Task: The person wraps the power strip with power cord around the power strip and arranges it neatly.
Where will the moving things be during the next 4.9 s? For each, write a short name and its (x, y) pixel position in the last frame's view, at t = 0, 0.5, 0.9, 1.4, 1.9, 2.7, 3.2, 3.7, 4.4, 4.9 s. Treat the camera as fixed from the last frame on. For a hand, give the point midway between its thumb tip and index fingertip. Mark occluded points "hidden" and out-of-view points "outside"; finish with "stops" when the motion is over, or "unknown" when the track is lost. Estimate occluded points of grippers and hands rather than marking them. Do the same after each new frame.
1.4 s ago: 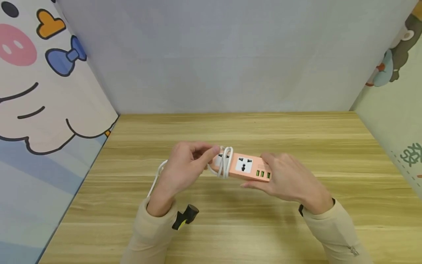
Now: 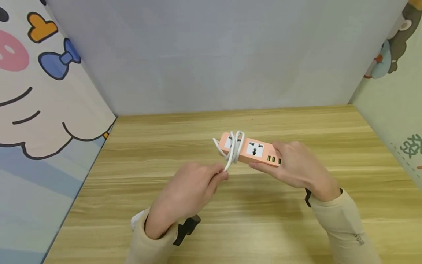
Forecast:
pink power strip with white cord: (254, 150) (258, 146) (262, 143) (264, 140) (262, 140) (255, 151) (251, 158) (250, 161) (251, 165) (248, 174)
left hand: (221, 176) (226, 174) (229, 169) (224, 166) (215, 161) (209, 155) (202, 158) (204, 158) (206, 157) (205, 160)
right hand: (256, 163) (259, 156) (262, 153) (265, 154) (263, 153) (255, 162) (256, 171) (255, 175) (257, 177) (255, 185)

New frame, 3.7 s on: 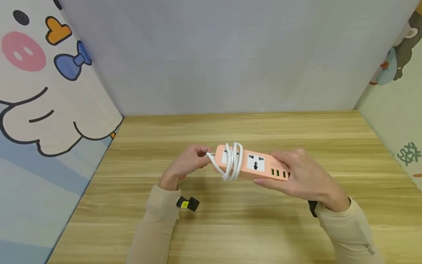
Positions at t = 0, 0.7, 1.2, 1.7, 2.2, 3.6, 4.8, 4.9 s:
pink power strip with white cord: (255, 164) (255, 168) (252, 176) (250, 178) (247, 183) (243, 185) (253, 169) (254, 167)
left hand: (210, 159) (211, 158) (210, 161) (202, 156) (206, 153) (214, 160) (229, 165) (230, 166)
right hand: (259, 177) (261, 179) (259, 187) (259, 188) (255, 193) (251, 192) (261, 179) (261, 178)

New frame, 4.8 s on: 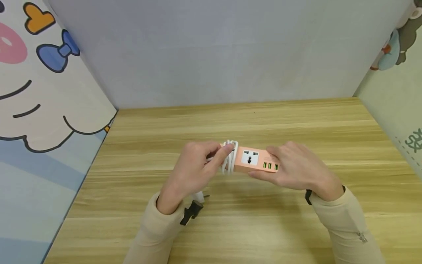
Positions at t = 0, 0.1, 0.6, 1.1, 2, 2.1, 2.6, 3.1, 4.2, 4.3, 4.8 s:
pink power strip with white cord: (249, 159) (250, 158) (255, 147) (258, 142) (259, 138) (260, 138) (264, 135) (270, 138) (260, 154) (259, 157) (253, 168)
left hand: (223, 156) (224, 157) (229, 158) (233, 158) (232, 162) (231, 162) (229, 170) (225, 166) (221, 159) (224, 156) (214, 162)
right hand: (258, 170) (258, 169) (260, 159) (260, 153) (259, 150) (259, 151) (263, 150) (268, 152) (261, 169) (261, 172) (259, 180)

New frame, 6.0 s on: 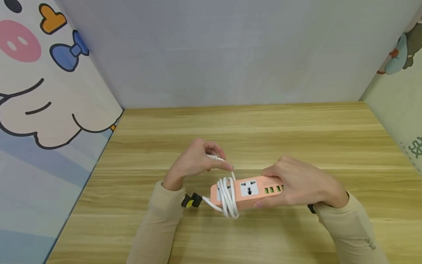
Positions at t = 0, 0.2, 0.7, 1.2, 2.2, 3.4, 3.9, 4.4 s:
pink power strip with white cord: (249, 191) (248, 190) (248, 188) (250, 183) (248, 185) (252, 167) (247, 163) (248, 160)
left hand: (225, 163) (225, 162) (225, 160) (228, 160) (220, 160) (241, 188) (241, 189) (237, 183)
right hand: (259, 195) (259, 195) (258, 194) (259, 189) (256, 190) (259, 177) (254, 171) (255, 169)

